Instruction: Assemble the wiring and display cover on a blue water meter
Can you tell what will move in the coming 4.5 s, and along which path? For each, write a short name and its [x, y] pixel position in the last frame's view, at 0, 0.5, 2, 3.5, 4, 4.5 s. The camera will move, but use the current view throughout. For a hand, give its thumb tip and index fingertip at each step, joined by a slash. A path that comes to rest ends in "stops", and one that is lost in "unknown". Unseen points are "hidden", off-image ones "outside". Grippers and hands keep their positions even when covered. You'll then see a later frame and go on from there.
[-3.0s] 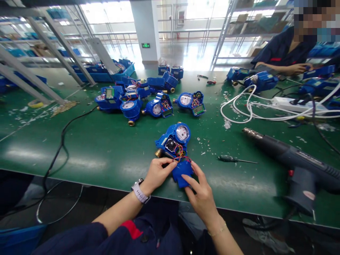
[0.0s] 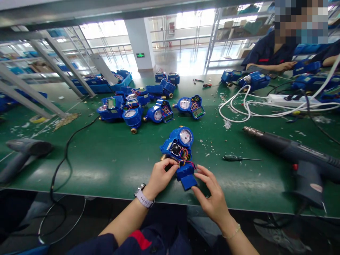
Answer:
left hand: [177, 165]/[177, 167] [182, 170]/[182, 168] [179, 166]/[178, 165] stops
right hand: [194, 185]/[194, 175] [183, 164]/[179, 165] [183, 170]/[182, 167] [182, 165]/[180, 166] [183, 165]/[183, 169] [183, 166]/[181, 166]

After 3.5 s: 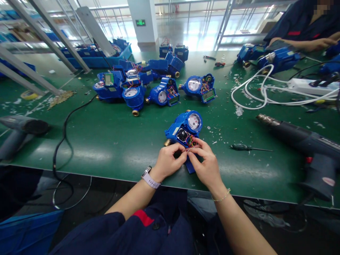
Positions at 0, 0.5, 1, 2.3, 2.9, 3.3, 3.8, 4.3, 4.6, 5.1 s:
right hand: [189, 152]/[186, 153] [191, 152]/[190, 156] [191, 153]/[188, 153] [192, 156]/[189, 155] [198, 149]/[195, 150] [195, 151]/[189, 152] [193, 153]/[193, 151] [192, 153]/[190, 153] [188, 152]/[186, 152] [190, 151]/[190, 155]

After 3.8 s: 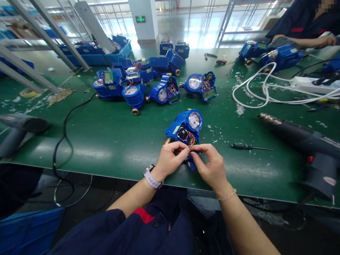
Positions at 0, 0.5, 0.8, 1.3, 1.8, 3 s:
right hand: [194, 152]/[193, 150] [193, 152]/[191, 152] [189, 151]/[186, 151] [191, 150]/[191, 154] [192, 148]/[190, 153] [199, 147]/[197, 150]

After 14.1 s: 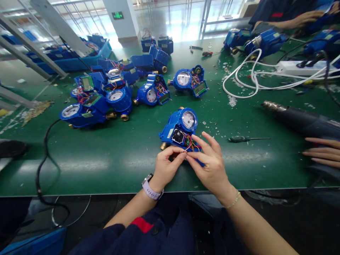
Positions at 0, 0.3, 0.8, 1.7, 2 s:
right hand: [189, 155]/[186, 156] [191, 152]/[190, 155] [197, 160]/[197, 154] [197, 155]/[194, 157] [189, 158]/[187, 154]

